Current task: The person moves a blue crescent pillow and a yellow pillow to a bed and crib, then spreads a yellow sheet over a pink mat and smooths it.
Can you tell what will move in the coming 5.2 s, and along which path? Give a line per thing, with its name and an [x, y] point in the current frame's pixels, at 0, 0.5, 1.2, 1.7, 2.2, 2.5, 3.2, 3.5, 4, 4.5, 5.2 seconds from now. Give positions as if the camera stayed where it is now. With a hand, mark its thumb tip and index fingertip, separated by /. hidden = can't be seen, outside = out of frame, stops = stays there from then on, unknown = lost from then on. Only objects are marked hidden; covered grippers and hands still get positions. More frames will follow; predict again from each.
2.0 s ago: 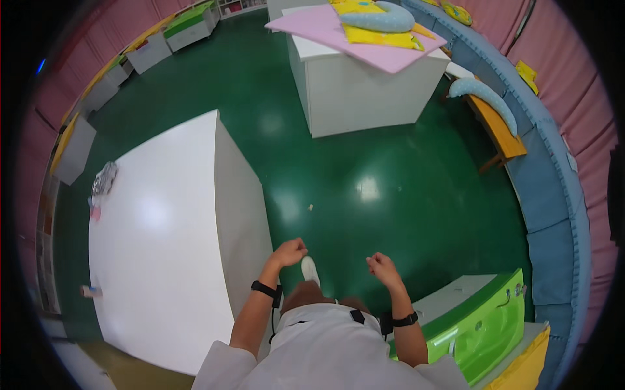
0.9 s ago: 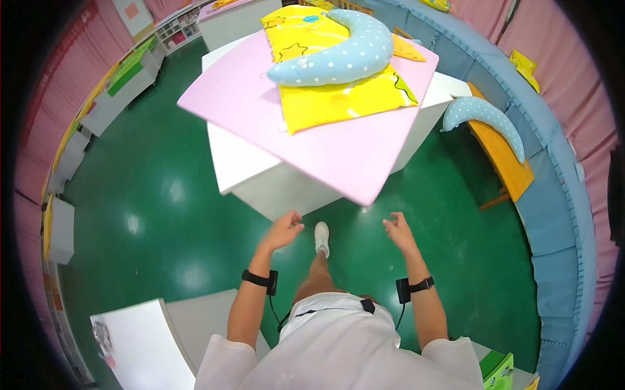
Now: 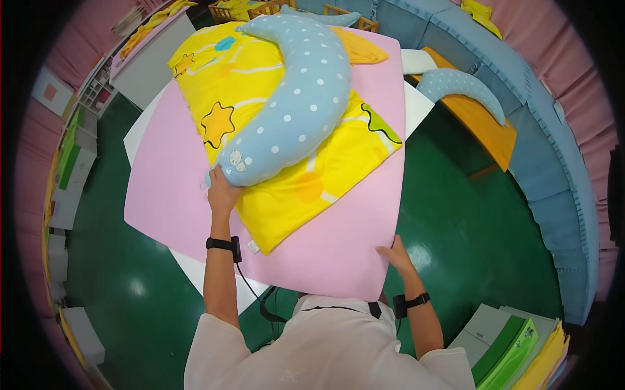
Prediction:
blue dotted crescent pillow with cat patch: [312, 88] [324, 106] [454, 180] [460, 168] [494, 150] [521, 157] [545, 131] [562, 113] [553, 112] [558, 117] [558, 117]
blue dotted crescent pillow with strap: [463, 84] [463, 84] [463, 84] [463, 84] [463, 84] [463, 84] [463, 84] [463, 84] [463, 84] [463, 84] [455, 95]
left hand: [242, 184]/[220, 159] [297, 221]/[296, 208] [473, 308]/[474, 301] [450, 186]/[440, 185] [498, 149]/[492, 146] [524, 147]/[521, 146] [559, 131]/[553, 126] [575, 118]/[570, 113] [552, 125]/[548, 120] [540, 120]/[535, 118] [499, 130]/[490, 128]
right hand: [378, 246]/[387, 234] [379, 247]/[388, 237] [482, 259]/[466, 253] [518, 244]/[510, 230] [535, 226]/[529, 214] [546, 236]/[538, 225] [567, 197]/[565, 194] [579, 177]/[578, 176] [575, 167]/[579, 168] [571, 163]/[575, 155] [553, 152]/[553, 141]

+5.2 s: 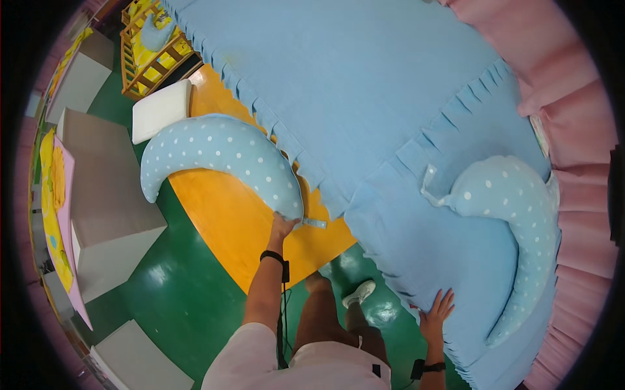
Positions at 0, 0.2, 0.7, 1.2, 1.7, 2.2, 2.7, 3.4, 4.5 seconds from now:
blue dotted crescent pillow with strap: [220, 144] [230, 140] [226, 142] [311, 196] [415, 305] [421, 358] [456, 360] [442, 372] [529, 330]
left hand: [301, 215]/[287, 205] [304, 213]/[294, 203] [268, 201]/[267, 194] [360, 314]/[351, 284] [439, 375]/[439, 364] [348, 357]/[353, 339] [359, 325]/[366, 299] [373, 380]/[375, 375] [508, 342]/[514, 338]
right hand: [423, 311]/[444, 290] [425, 313]/[446, 292] [422, 308]/[442, 288] [420, 330]/[430, 310] [452, 369]/[441, 353] outside/[444, 389] outside outside [497, 380]/[500, 381]

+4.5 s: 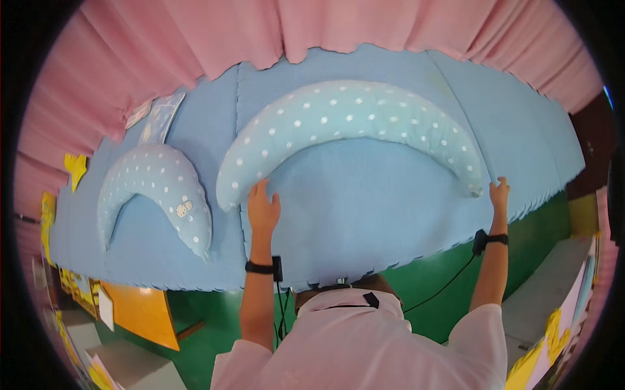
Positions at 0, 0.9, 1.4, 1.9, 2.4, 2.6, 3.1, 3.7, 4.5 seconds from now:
yellow patterned quilt: [100, 376] [100, 376] [100, 376] [100, 376] [100, 376] [100, 376] [100, 376] [100, 376] outside
left hand: [268, 194]/[260, 181] [267, 349]/[260, 345] [240, 372]/[240, 369] outside outside outside outside outside outside
right hand: [486, 179]/[495, 169] [275, 293]/[257, 277] [223, 327]/[214, 317] [162, 351]/[159, 347] [151, 382]/[151, 379] [145, 384]/[145, 381] outside outside outside

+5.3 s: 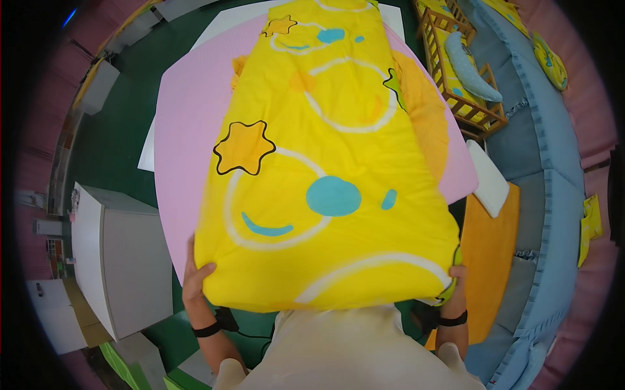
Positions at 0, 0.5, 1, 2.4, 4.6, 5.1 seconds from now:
yellow patterned quilt: [327, 161] [334, 117] [319, 55] [329, 70] [469, 216] [521, 205]
left hand: [213, 258]/[201, 229] [132, 159]/[146, 132] [239, 84]/[221, 67] [258, 64]/[238, 51] [375, 206]/[374, 183] [487, 183]/[483, 171]
right hand: [447, 268]/[436, 240] [497, 114]/[483, 90] [396, 91]/[414, 79] [393, 66]/[409, 58] [517, 255]/[516, 240] [557, 249]/[554, 241]

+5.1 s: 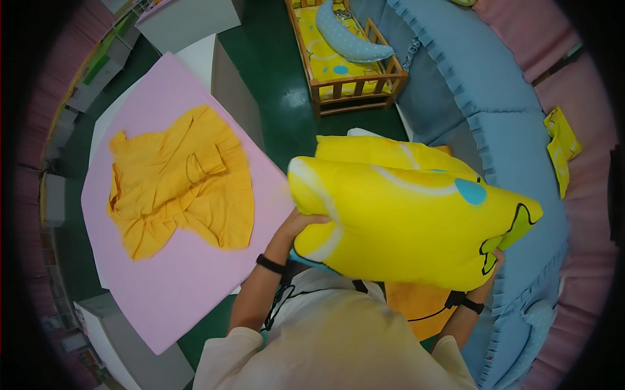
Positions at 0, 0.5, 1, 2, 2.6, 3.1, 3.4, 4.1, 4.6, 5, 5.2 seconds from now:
periwinkle dotted crescent pillow: [347, 40] [347, 40] [347, 40] [347, 40] [347, 40] [347, 40] [347, 40] [343, 40] [338, 15] [349, 13] [363, 0]
yellow patterned quilt: [400, 216] [378, 204] [320, 198] [328, 87] [364, 65] [352, 79] stops
left hand: [324, 219]/[324, 198] [312, 213]/[309, 203] [280, 245]/[277, 241] [283, 66]/[283, 71] [320, 55]/[318, 58] [331, 63]/[328, 62] [339, 52]/[337, 50] [344, 45]/[342, 46] outside/[323, 3] outside outside
right hand: [491, 247]/[487, 234] [457, 174]/[448, 172] [371, 141]/[361, 138] [380, 60]/[379, 61] [403, 45]/[408, 43] [367, 70]/[371, 69] [371, 82]/[373, 81] [359, 110]/[360, 113] [370, 83]/[372, 85] [381, 34]/[381, 40] [396, 20]/[400, 21]

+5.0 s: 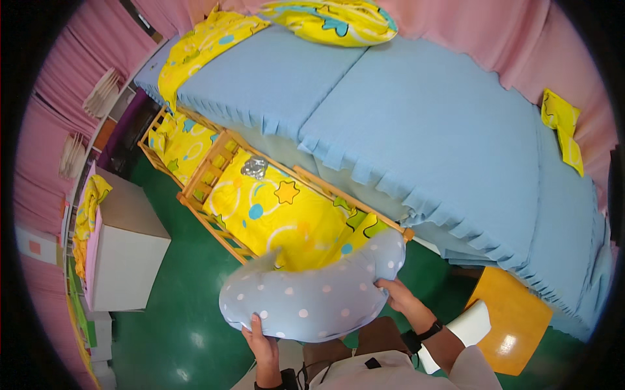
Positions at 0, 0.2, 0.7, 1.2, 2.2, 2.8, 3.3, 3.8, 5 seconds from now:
periwinkle dotted crescent pillow: [308, 304] [314, 292] [496, 125] [503, 109] hidden hidden hidden hidden hidden
left hand: [253, 314]/[247, 305] [239, 318]/[226, 298] [488, 159]/[466, 98] [374, 218]/[365, 216] outside outside outside outside outside
right hand: [376, 282]/[373, 270] [393, 265]/[393, 245] [582, 231]/[585, 216] [514, 203]/[510, 203] [294, 389]/[295, 386] outside outside outside outside

